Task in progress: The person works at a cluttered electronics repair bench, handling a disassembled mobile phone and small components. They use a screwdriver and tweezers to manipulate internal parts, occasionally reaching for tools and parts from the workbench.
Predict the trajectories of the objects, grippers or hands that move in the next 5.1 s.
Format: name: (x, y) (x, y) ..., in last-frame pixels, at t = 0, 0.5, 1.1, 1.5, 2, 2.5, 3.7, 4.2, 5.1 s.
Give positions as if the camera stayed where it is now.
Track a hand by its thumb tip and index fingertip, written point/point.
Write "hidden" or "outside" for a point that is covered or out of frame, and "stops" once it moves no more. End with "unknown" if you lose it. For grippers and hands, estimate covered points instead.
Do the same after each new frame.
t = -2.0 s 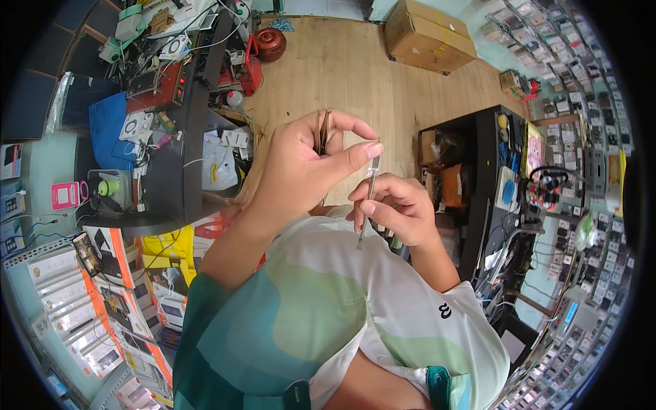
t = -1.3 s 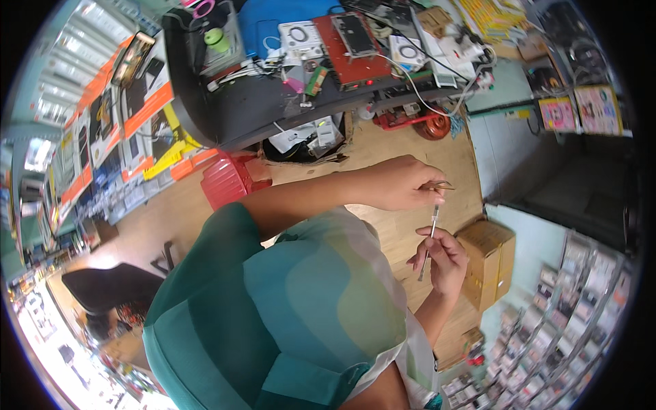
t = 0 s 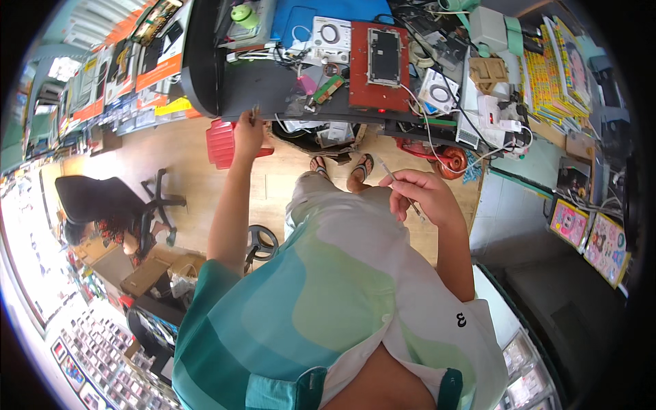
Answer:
metal tweezers: (254, 116) (250, 81) (246, 90) stops
metal scalpel: (402, 189) (378, 193) (345, 183) (339, 187) (345, 184) (369, 184) (291, 162) (277, 201) (248, 160)
left hand: (258, 116)/(254, 114) (250, 91)/(246, 78) (317, 166)/(321, 160) (307, 184)/(312, 177) (316, 177)/(313, 169) (296, 152)/(301, 145) (285, 158)/(299, 158) (268, 178)/(283, 179) (247, 160)/(257, 165)
right hand: (397, 183)/(383, 187) (379, 188)/(367, 194) (348, 188)/(344, 193) (348, 198)/(347, 197) (356, 196)/(356, 192) (377, 194)/(381, 193) (308, 182)/(310, 167) (314, 98)/(314, 97) (298, 124)/(307, 107)

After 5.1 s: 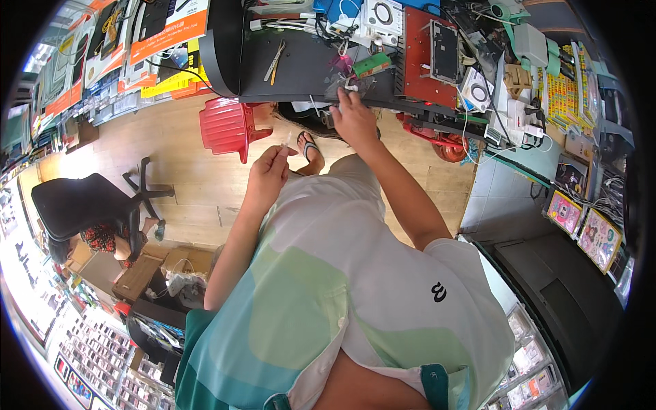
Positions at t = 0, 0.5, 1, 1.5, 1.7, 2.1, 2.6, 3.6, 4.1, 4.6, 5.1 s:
metal scalpel: (284, 150) (279, 152) (280, 152) (283, 150) (286, 148) (282, 151) (285, 108) (291, 56) stops
metal scalpel: hidden hidden (347, 78) (347, 78) (347, 78) (347, 77) (345, 104) (310, 112) (300, 106) (329, 123) (321, 176)
small clear plastic bag: (335, 89) (337, 87) (346, 58) (385, 50) hidden hidden hidden hidden hidden hidden hidden
left hand: (285, 150)/(295, 156) (280, 152)/(290, 160) (281, 154)/(291, 158) (281, 153)/(291, 157) (284, 152)/(294, 157) (283, 155)/(292, 160) (288, 115)/(287, 112) (315, 136)/(323, 149) (308, 160)/(317, 166) (326, 192)/(329, 190) (308, 181)/(311, 164)
right hand: (333, 107)/(342, 89) (336, 103)/(339, 93) (356, 52)/(359, 52) (384, 47)/(390, 42) (356, 81)/(365, 82) (342, 81)/(351, 85) (346, 127)/(345, 130) (336, 165)/(323, 162) (327, 191)/(320, 186) (363, 173)/(352, 151) (338, 179)/(327, 163)

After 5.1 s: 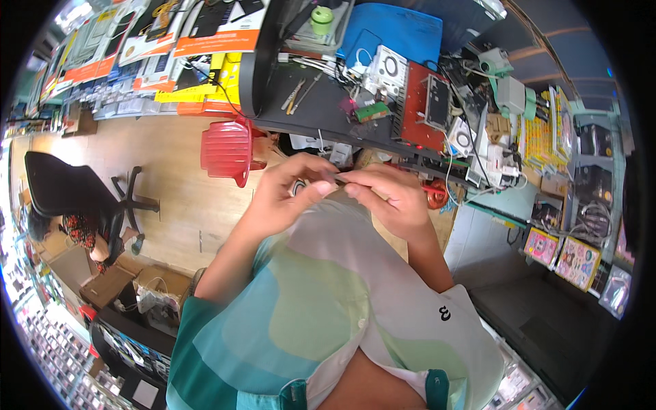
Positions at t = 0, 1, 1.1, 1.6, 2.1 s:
metal scalpel: (341, 181) (457, 156) (464, 143) (446, 113) (441, 111)
left hand: (328, 187)/(329, 174) (359, 176)/(357, 177) (359, 187)/(356, 188) (389, 181)/(386, 180) (396, 171)/(394, 170)
right hand: (353, 188)/(346, 173) (460, 167)/(457, 160) (469, 151)/(466, 144) (455, 118)/(448, 113) (453, 117)/(443, 109)

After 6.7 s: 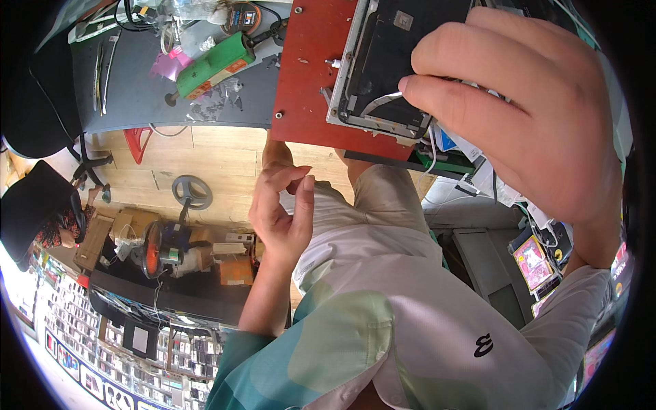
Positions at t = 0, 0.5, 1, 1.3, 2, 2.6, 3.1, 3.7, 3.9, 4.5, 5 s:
metal scalpel: hidden hidden (417, 93) (421, 91) (425, 102) (424, 101) (420, 101) (451, 112) (453, 116) (448, 112) (438, 108)
left hand: (308, 179)/(301, 172) (344, 105)/(326, 53) (344, 111)/(328, 46) (344, 113)/(326, 41) (348, 116)/(320, 30) (355, 125)/(319, 26) (354, 132)/(327, 30) unknown

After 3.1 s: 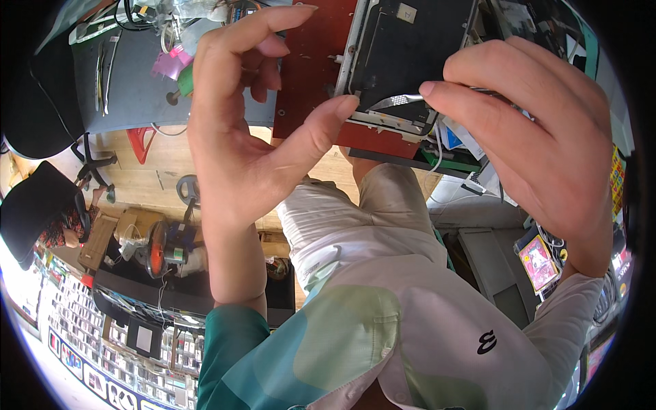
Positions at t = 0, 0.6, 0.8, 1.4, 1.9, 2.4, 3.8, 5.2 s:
metal scalpel: (425, 97) (457, 109) (459, 112) (454, 109) (444, 105) (435, 101) (424, 97) (431, 107)
right hand: (476, 127)/(451, 84) (497, 136)/(481, 101) (498, 145)/(482, 105) (492, 129)/(476, 99) (482, 126)/(462, 94) (475, 121)/(452, 90) (461, 118)/(441, 88) (465, 119)/(452, 94)

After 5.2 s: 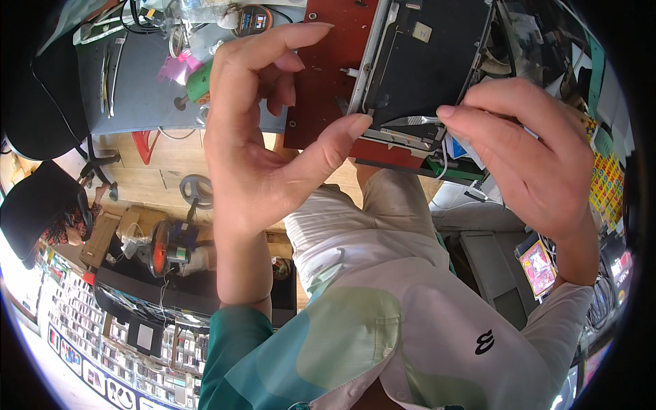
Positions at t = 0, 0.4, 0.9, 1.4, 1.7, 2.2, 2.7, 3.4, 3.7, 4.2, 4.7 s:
metal scalpel: (440, 120) (431, 115) (420, 112) (416, 105) (416, 107) (415, 107) stops
right hand: (472, 132)/(461, 110) (482, 142)/(462, 109) (474, 144)/(445, 100) (472, 139)/(442, 93) (468, 141)/(442, 96) (474, 144)/(441, 95) (467, 147)/(441, 102) (465, 142)/(455, 111) (453, 125)/(456, 114) (448, 118)/(453, 113) (462, 133)/(451, 110)

